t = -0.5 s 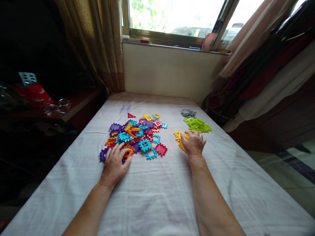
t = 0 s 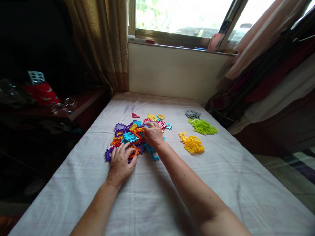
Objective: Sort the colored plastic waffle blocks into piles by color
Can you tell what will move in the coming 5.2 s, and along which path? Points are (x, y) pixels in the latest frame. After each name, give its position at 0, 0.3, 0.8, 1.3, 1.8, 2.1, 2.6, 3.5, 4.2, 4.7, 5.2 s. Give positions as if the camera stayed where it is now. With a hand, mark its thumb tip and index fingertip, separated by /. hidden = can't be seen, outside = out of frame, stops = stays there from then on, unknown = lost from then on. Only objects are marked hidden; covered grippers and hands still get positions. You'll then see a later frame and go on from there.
yellow open-frame waffle block: hidden (147, 128) (172, 131) (185, 138) (182, 138) (182, 138) (182, 138) hidden hidden hidden hidden
yellow waffle block: (133, 127) (133, 127) (133, 127) (133, 127) (133, 127) (133, 127) (133, 127) (133, 127) (133, 127) (132, 126) (184, 136)
left hand: (135, 155)/(135, 151) (135, 155)/(135, 150) (134, 156)/(135, 152) (134, 155)/(134, 151) (135, 155)/(135, 152) (133, 153)/(134, 149) (132, 152)/(133, 148) (130, 152)/(131, 148) (129, 150)/(132, 147) (122, 149)/(119, 142) (120, 146)/(119, 140)
right hand: (144, 132)/(141, 130) (144, 132)/(143, 132) (175, 130)/(173, 128) (192, 134)/(191, 132) (149, 135)/(146, 132) (139, 131)/(138, 131) (136, 128)/(136, 125) (184, 135)/(181, 133) (141, 127)/(138, 128) (132, 127)/(133, 125) (187, 133)/(184, 132)

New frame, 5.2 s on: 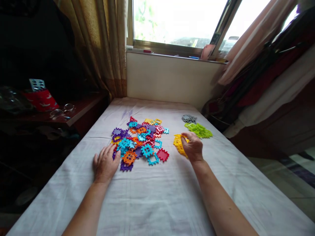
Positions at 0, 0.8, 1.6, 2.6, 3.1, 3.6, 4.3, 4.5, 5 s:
yellow square window block: (116, 140) (118, 139) (166, 151) (192, 147) hidden hidden hidden hidden hidden
yellow arch frame block: (158, 122) (158, 122) (158, 122) (158, 122) (158, 122) (159, 121) (184, 134) (183, 136) hidden
left hand: (117, 151)/(116, 145) (117, 143)/(118, 141) (162, 149)/(160, 149) (150, 160)/(153, 155) (149, 156)/(151, 152) (119, 141)/(120, 140) stops
right hand: (182, 137)/(179, 136) (183, 151)/(180, 150) (175, 153)/(174, 146) (196, 150)/(192, 147) (193, 137)/(189, 136) (159, 124)/(158, 121) (184, 137)/(185, 135) (184, 136)/(186, 138) (153, 122)/(154, 120)

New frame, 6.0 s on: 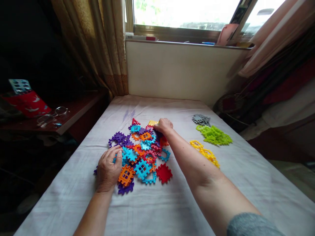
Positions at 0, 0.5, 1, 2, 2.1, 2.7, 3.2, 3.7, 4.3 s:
yellow lattice waffle block: (157, 125) (190, 142) hidden hidden hidden hidden hidden hidden hidden
solid yellow square block: (153, 123) (153, 123) (153, 123) (191, 141) (192, 145) (190, 146) (190, 146) (181, 134) (174, 113)
pile of yellow blocks: (206, 153) (206, 153) (206, 153) (206, 153) (206, 153) (206, 153) (196, 155) (185, 139) (177, 114)
right hand: (155, 125)/(159, 122) (187, 145)/(187, 138) (158, 127)/(155, 122) (194, 146)/(191, 140) (195, 149)/(194, 144) (155, 130)/(157, 129) (189, 161)/(200, 146) (178, 146)/(186, 136) (171, 117)/(179, 113)

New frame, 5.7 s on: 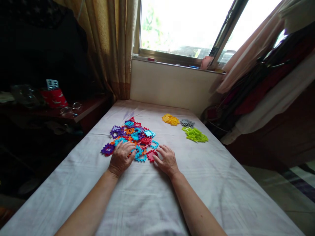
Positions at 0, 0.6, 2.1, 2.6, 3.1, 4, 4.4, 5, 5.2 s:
solid red square block: (152, 156) (158, 155) (172, 151) stops
red arch frame block: hidden hidden hidden (145, 149) (161, 144) (176, 150) stops
red square window block: (146, 140) (146, 140) (146, 140) (146, 140) (146, 140) (146, 140) (146, 140) (148, 141) (158, 142)
left hand: (134, 151)/(136, 149) (135, 164)/(136, 159) (135, 163)/(136, 160) (135, 164)/(137, 160) (136, 164)/(137, 159) (137, 163)/(139, 158) (143, 148)/(145, 145) (145, 145)/(144, 145) (155, 147)/(155, 146)
right hand: (154, 156)/(155, 151) (156, 158)/(159, 152) (179, 149)/(178, 146) (142, 151)/(143, 148) (161, 148)/(160, 147) (149, 158)/(146, 157) (190, 133)/(186, 135) (191, 135)/(187, 138) (190, 135)/(186, 138)

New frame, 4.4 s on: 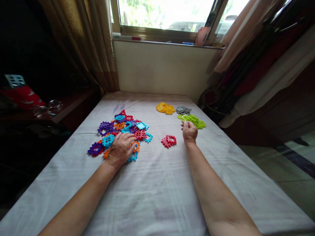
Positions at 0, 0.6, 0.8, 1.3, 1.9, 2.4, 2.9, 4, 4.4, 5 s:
red square window block: (140, 134) (140, 135) (150, 136) (165, 138) (165, 138) (165, 138) (165, 138) (165, 138) hidden hidden
small red waffle block: hidden hidden hidden hidden (147, 132) (160, 139) stops
red waffle block: hidden hidden hidden hidden hidden hidden hidden (146, 129) (163, 134) (165, 136)
left hand: (135, 143)/(137, 140) (137, 139)/(136, 139) (148, 140)/(148, 139) (157, 140)/(156, 134) (147, 137)/(145, 135) (163, 144)/(160, 135) (143, 135)/(143, 131) (148, 132)/(147, 128) (167, 136)/(164, 131) (143, 131)/(140, 132)

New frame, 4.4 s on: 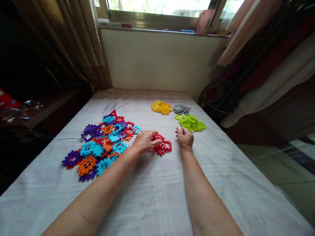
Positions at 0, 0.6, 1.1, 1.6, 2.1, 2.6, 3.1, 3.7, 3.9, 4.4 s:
red waffle block: hidden (132, 131) (153, 139) (160, 139) stops
red toothed waffle block: hidden hidden hidden hidden hidden hidden (117, 128) (129, 124) (147, 133) (151, 138)
left hand: (161, 141)/(158, 135) (133, 135)/(131, 136) (156, 141)/(154, 136) (162, 143)/(157, 133) (119, 134)/(117, 133) (125, 132)/(125, 129) (119, 128)/(115, 130) (131, 128)/(130, 123) (148, 137)/(148, 134) (128, 130)/(130, 129)

